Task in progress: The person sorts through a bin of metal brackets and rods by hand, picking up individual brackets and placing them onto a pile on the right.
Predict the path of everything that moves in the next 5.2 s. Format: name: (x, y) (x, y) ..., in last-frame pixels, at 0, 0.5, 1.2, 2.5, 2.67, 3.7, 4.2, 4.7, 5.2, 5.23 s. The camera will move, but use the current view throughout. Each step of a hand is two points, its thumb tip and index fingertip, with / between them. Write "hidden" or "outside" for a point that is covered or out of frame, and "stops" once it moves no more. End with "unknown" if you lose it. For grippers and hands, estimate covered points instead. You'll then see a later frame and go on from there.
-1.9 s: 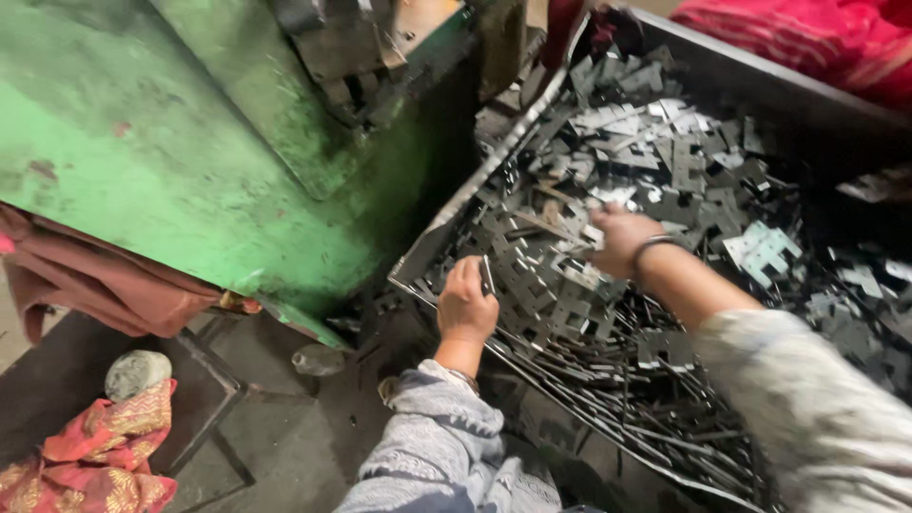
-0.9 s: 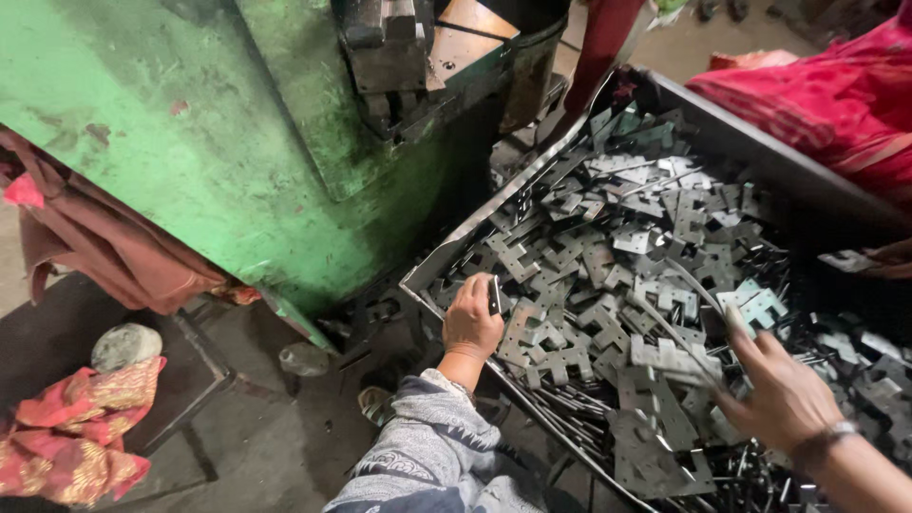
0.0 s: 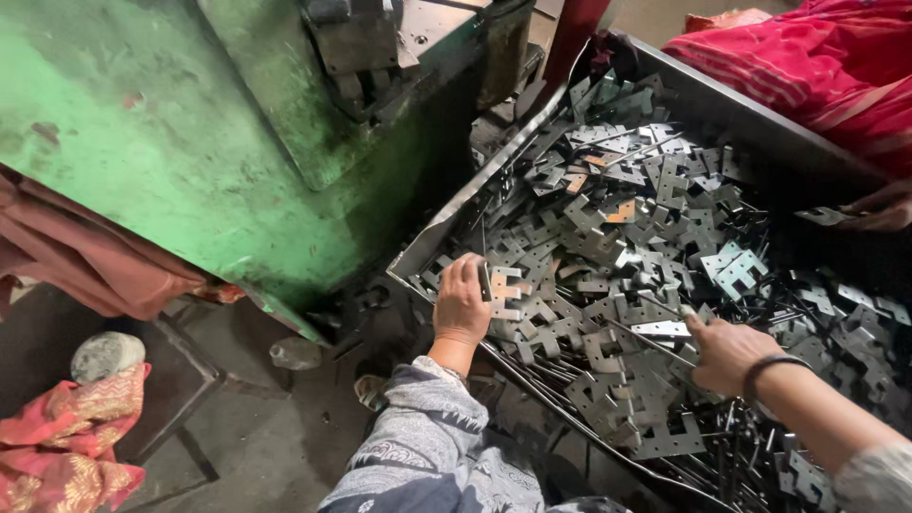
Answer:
U-shaped bent metal rod: (651, 328) (467, 250) (645, 377) outside outside outside (883, 417) (872, 498) (870, 419) (885, 441)
notched metal bracket: (484, 281) (468, 285) (463, 277) (452, 273) (453, 273) (456, 271) (449, 263) (441, 258) (432, 254) (432, 253)
left hand: (484, 287)/(481, 260) (470, 277)/(471, 256) (464, 288)/(465, 259) (453, 283)/(459, 269) (454, 275)/(459, 269) (454, 283)/(461, 272) (459, 265)/(465, 257) (466, 265)/(474, 258) (451, 259)/(463, 253) (448, 261)/(459, 255)
right hand: (702, 364)/(685, 314) (482, 294)/(485, 248) (730, 431)/(686, 358) (900, 505)/outside outside (910, 446)/(906, 414) (849, 411)/(847, 412) (879, 504)/(900, 500) (845, 405)/(854, 393) (861, 430)/(875, 420)

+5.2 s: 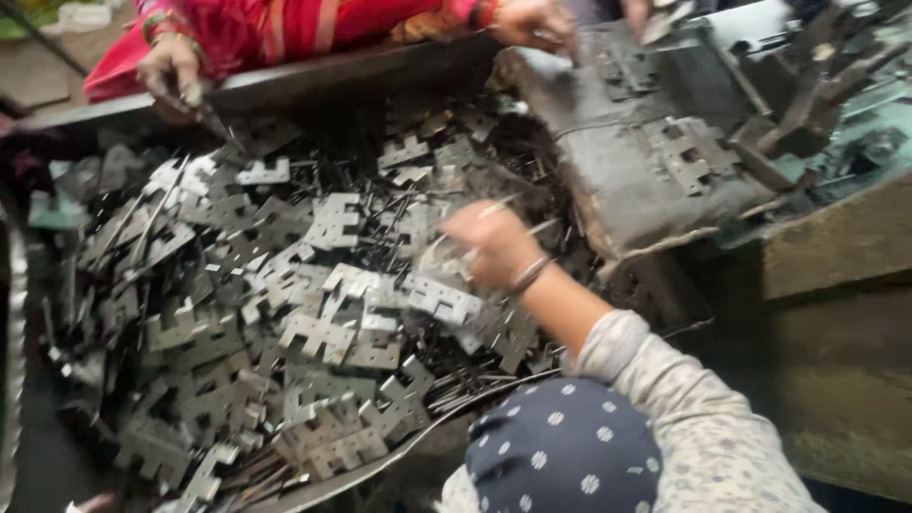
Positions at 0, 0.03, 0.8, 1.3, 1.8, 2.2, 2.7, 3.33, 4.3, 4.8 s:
U-shaped bent metal rod: (470, 242) (495, 237) (488, 243) (578, 255) (519, 228) (586, 253) (553, 244) (322, 287) (196, 406) (196, 406)
notched metal bracket: (89, 510) (88, 511) outside outside outside outside outside outside (396, 326) (323, 358)
left hand: (123, 480)/(126, 461) (121, 486)/(125, 466) outside/(124, 512) outside outside outside outside outside/(111, 504) (399, 334)/(401, 328) (324, 325)/(328, 311)
right hand: (454, 249)/(449, 236) (482, 244)/(480, 230) (487, 213)/(482, 208) (581, 260)/(591, 247) (517, 228)/(519, 210) (584, 273)/(586, 262) (549, 244)/(545, 244) (355, 283)/(328, 266) (493, 320)/(479, 298) (498, 299)/(485, 285)

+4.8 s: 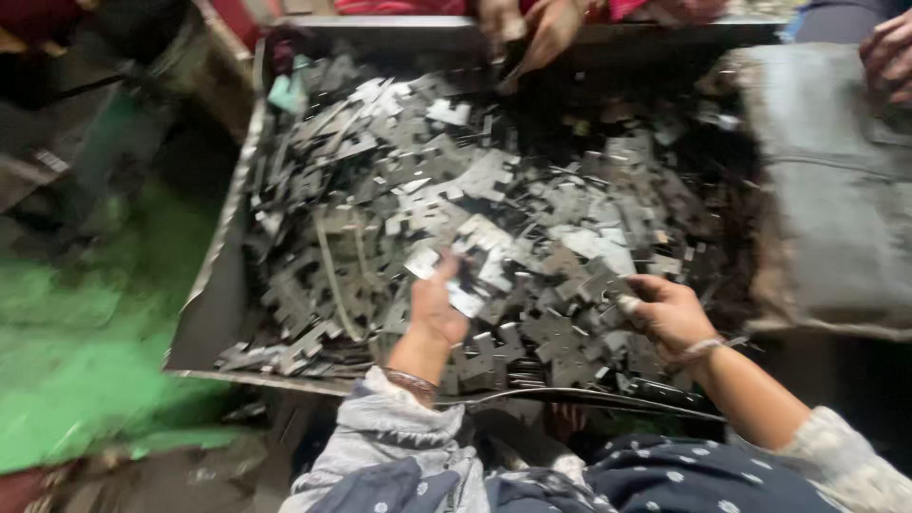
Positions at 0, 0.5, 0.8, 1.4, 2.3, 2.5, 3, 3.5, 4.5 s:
notched metal bracket: (445, 282) (563, 285) (898, 186) (861, 235) (861, 235) (861, 235) hidden hidden hidden
notched metal bracket: (616, 296) (591, 266) (901, 189) (876, 234) (876, 234) (876, 234) hidden hidden hidden
notched metal bracket: hidden hidden hidden hidden (445, 302) (434, 311) (463, 314) (658, 209) (831, 228)
notched metal bracket: hidden hidden hidden hidden (577, 244) (559, 247) (523, 273) (672, 197) (853, 228)
left hand: (453, 256)/(460, 246) (574, 303)/(566, 269) (494, 295)/(507, 281) (485, 307)/(494, 299) (437, 317)/(441, 287) (427, 315)/(431, 298) (422, 275)/(457, 268) (553, 311)/(521, 285) (499, 286)/(508, 256)
right hand: (619, 305)/(611, 286) (615, 286)/(608, 254) (882, 238)/(903, 204) (571, 307)/(543, 263) (585, 243)/(584, 218) (573, 256)/(566, 234) (535, 308)/(530, 272) (685, 237)/(683, 201) (575, 279)/(557, 283)

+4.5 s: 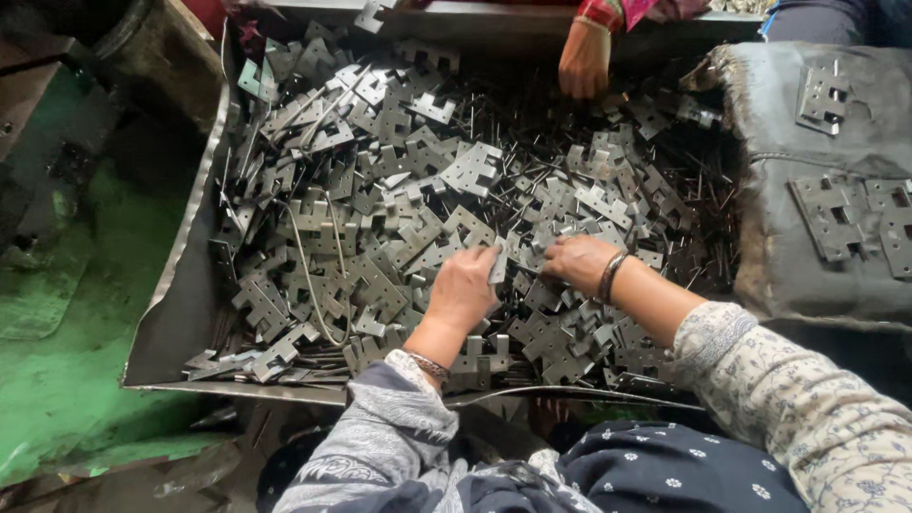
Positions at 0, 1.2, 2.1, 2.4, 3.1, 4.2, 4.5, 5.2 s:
notched metal bracket: (497, 261) (430, 271) (565, 267) (576, 250) (835, 205) hidden hidden hidden
notched metal bracket: hidden (598, 279) (579, 259) (597, 244) (854, 206) hidden hidden hidden
notched metal bracket: hidden hidden hidden hidden (489, 319) (557, 281) (514, 321) (536, 317)
notched metal bracket: hidden hidden hidden hidden hidden (567, 306) (596, 307) (544, 322)
left hand: (488, 277)/(497, 247) (443, 262)/(452, 266) (451, 309)/(424, 286) (437, 307)/(417, 276) (469, 325)/(471, 318) (542, 302)/(542, 274) (501, 353)/(526, 322) (521, 278)/(553, 287)
right hand: (565, 268)/(547, 272) (598, 309)/(590, 269) (596, 289)/(585, 265) (605, 276)/(597, 249) (751, 224)/(754, 200) (567, 331)/(555, 292) (576, 340)/(577, 286) (558, 345)/(519, 284)

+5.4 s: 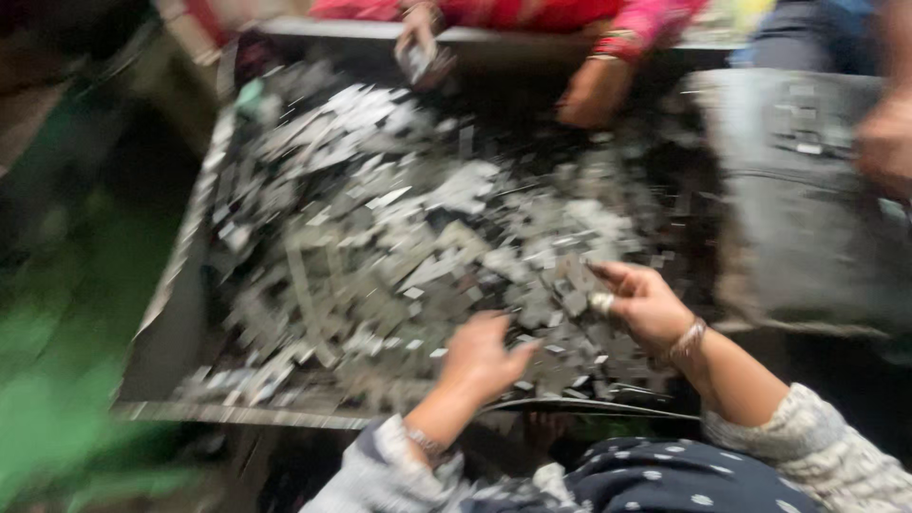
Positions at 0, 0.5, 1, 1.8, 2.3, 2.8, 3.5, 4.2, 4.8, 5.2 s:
notched metal bracket: hidden hidden (378, 285) (441, 301) (483, 337) (648, 226) (818, 243) (818, 243) hidden hidden
notched metal bracket: hidden hidden (488, 268) (516, 256) (508, 322) (665, 217) (835, 239) (835, 239) hidden hidden
notched metal bracket: hidden hidden hidden hidden hidden hidden (418, 257) (461, 261) (514, 304) (645, 226)
notched metal bracket: hidden hidden hidden hidden hidden hidden (612, 271) (621, 268) (537, 319) (663, 223)
left hand: (535, 346)/(509, 329) (473, 340)/(473, 328) (395, 282)/(397, 269) (448, 303)/(449, 295) (470, 315)/(495, 306) (486, 310)/(493, 265) (409, 230)/(421, 217) (454, 275)/(453, 268) (487, 277)/(515, 269) (459, 287)/(473, 260)
right hand: (590, 301)/(578, 265) (766, 240)/(765, 197) (492, 290)/(483, 275) (516, 278)/(502, 245) (514, 330)/(504, 286) (681, 250)/(682, 213) (606, 286)/(616, 261) (636, 280)/(637, 263) (558, 334)/(530, 294) (663, 258)/(661, 221)

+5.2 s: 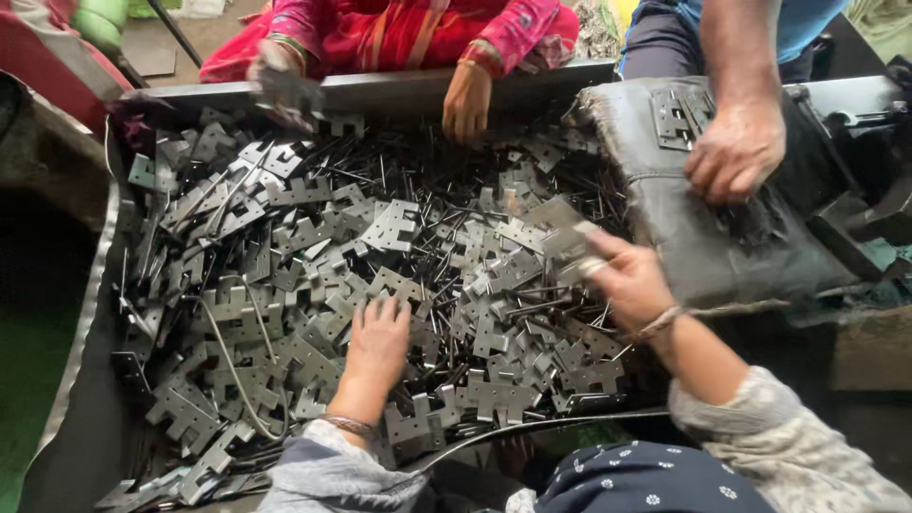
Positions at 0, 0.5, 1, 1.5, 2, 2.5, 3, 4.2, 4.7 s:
notched metal bracket: (561, 239) (687, 221) stops
notched metal bracket: (576, 235) (701, 216) stops
notched metal bracket: hidden (399, 327) (410, 296) (384, 298) (352, 395) (380, 417) (433, 405) (744, 175) (707, 219)
notched metal bracket: hidden hidden hidden (478, 286) (482, 309) (517, 301) (452, 349) (747, 176) (711, 216)
notched metal bracket: hidden hidden hidden hidden hidden hidden hidden (336, 343) (404, 342)
left hand: (397, 329)/(406, 298) (376, 294)/(390, 296) (415, 302)/(403, 298) (382, 297)/(379, 296) (360, 361)/(365, 349) (389, 380)/(404, 363) (441, 369)/(459, 348) (317, 330)/(317, 322) (430, 368)/(404, 358)
right hand: (584, 267)/(577, 231) (578, 276)/(562, 255) (491, 299)/(471, 274) (502, 294)/(486, 277) (508, 305)/(498, 286) (535, 267)/(525, 254) (476, 359)/(455, 323) (752, 204)/(758, 188) (507, 384)/(458, 342)

